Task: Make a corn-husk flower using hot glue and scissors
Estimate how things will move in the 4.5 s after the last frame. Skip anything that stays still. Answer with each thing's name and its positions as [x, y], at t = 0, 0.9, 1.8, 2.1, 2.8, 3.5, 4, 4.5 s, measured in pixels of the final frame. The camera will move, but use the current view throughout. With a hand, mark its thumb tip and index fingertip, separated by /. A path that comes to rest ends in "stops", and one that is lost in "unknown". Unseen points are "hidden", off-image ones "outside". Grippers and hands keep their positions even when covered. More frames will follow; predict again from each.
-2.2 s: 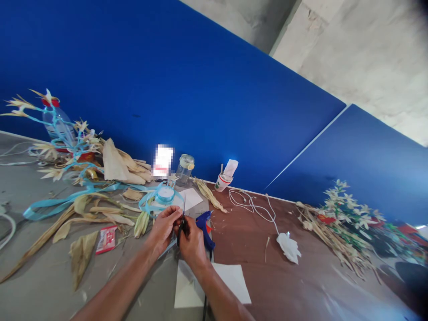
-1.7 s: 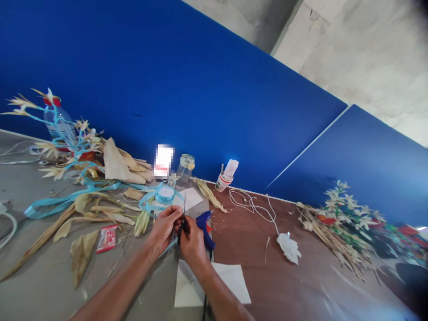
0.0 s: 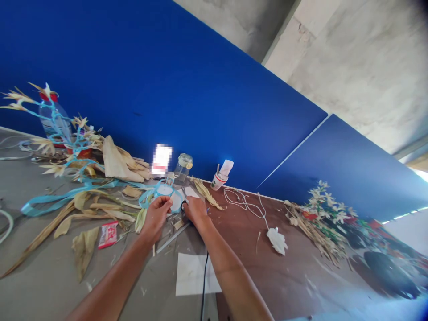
small corn-husk piece: [171, 200] [179, 203] [200, 198] [200, 198] [199, 197] [201, 196] [189, 201] [192, 202]
left hand: [175, 199]/[172, 202] [182, 203]/[179, 207] [173, 210]/[176, 211] [177, 214]/[179, 215] [175, 212]/[175, 216] [175, 208]/[176, 211] [182, 208]/[181, 211] [177, 203]/[181, 202]
right hand: [185, 204]/[186, 203] [180, 201]/[181, 203] [201, 197]/[201, 200] [201, 196]/[201, 199] [200, 195]/[199, 198] [201, 195]/[201, 198] [191, 199]/[191, 202] [195, 198]/[195, 202]

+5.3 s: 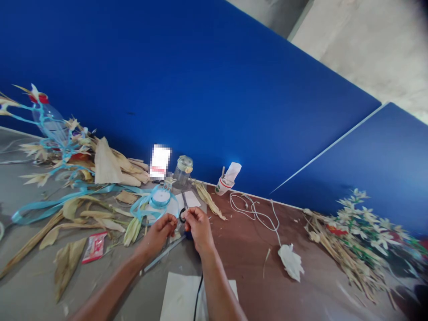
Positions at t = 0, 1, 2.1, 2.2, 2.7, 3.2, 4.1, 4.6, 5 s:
blue hot glue gun: [190, 236] [190, 236] [190, 236] [190, 236] [197, 233] [204, 230] [182, 232] stops
small corn-husk piece: [182, 216] [180, 217] [177, 217] [173, 214] [168, 212] [164, 210] stops
left hand: [179, 220]/[176, 225] [179, 222]/[180, 219] [176, 219]/[176, 218] [172, 215]/[172, 215] [168, 215]/[168, 213] [163, 214]/[165, 212] stops
right hand: [185, 213]/[185, 216] [183, 215]/[183, 219] [189, 211]/[188, 216] [194, 213]/[193, 217] [195, 247]/[203, 231] [202, 238]/[194, 235] [175, 238]/[174, 236] [174, 239]/[175, 239] [174, 240]/[174, 241]

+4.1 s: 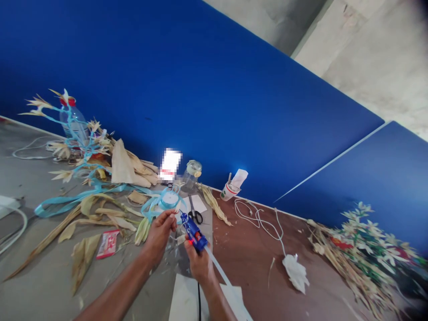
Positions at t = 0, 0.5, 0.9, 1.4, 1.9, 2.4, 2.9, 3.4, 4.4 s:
blue hot glue gun: [193, 234] [193, 234] [191, 234] [190, 235] [189, 235] [191, 235] [202, 233] [208, 238] [202, 241]
right hand: [187, 239]/[185, 238] [186, 240]/[184, 240] [186, 241]/[185, 242] [184, 242]/[183, 244] [183, 243]/[183, 242] [185, 242]/[184, 243] [194, 240]/[196, 236] [209, 249]/[209, 240] [195, 297]/[192, 297]

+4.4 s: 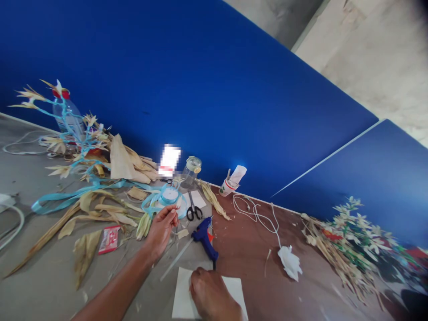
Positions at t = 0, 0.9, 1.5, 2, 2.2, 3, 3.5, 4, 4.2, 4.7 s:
small corn-husk piece: [178, 207] [177, 207] [176, 206] [178, 208] [178, 207] [179, 208] [182, 210] [183, 213] stops
thin corn-husk strip: hidden hidden hidden hidden [193, 235] [185, 209] [188, 208] [186, 210] stops
left hand: [178, 211]/[178, 209] [178, 210]/[178, 208] [177, 209]/[176, 208] [177, 210]/[176, 208] [178, 210]/[179, 208] [178, 210]/[178, 208] [181, 211]/[181, 210] [183, 214]/[184, 214] stops
right hand: [196, 288]/[193, 289] [197, 292]/[193, 291] [197, 280]/[193, 279] [195, 274]/[192, 279] [197, 238]/[195, 235] [188, 209]/[185, 211] [191, 210]/[192, 198] [191, 212]/[189, 196] stops

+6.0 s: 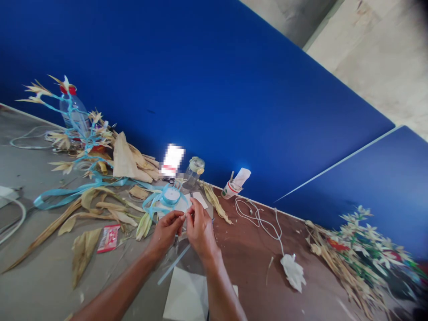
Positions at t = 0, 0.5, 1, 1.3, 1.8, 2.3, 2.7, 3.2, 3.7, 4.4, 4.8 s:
right hand: [192, 214]/[189, 200] [187, 214]/[185, 214] [183, 216]/[185, 217] [185, 217]/[186, 216] [187, 214]/[187, 213] [185, 217]/[187, 216] [183, 216]/[185, 217] [185, 214]/[184, 217] [190, 212]/[188, 206] [194, 208]/[194, 214] [194, 209]/[192, 215]

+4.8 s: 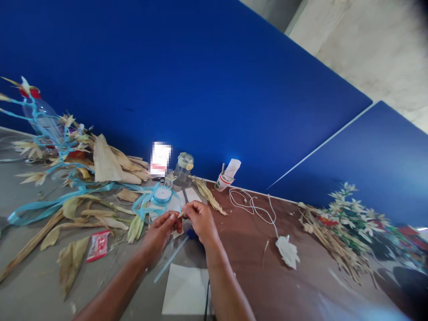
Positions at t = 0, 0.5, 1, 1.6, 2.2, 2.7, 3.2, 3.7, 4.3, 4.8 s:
left hand: [176, 215]/[181, 218] [181, 218]/[181, 224] [179, 218]/[178, 225] [178, 217]/[178, 222] [178, 217]/[179, 223] [176, 217]/[177, 223] [178, 218]/[178, 224] [178, 217]/[178, 224] [176, 216]/[175, 216] [172, 212]/[171, 212]
right hand: [183, 206]/[183, 212] [183, 209]/[182, 215] [181, 207]/[183, 215] [181, 213]/[181, 216] [178, 214]/[181, 217] [180, 210]/[182, 216] [178, 209]/[182, 216] [177, 209]/[182, 215] [190, 197]/[187, 210] [202, 197]/[204, 194]

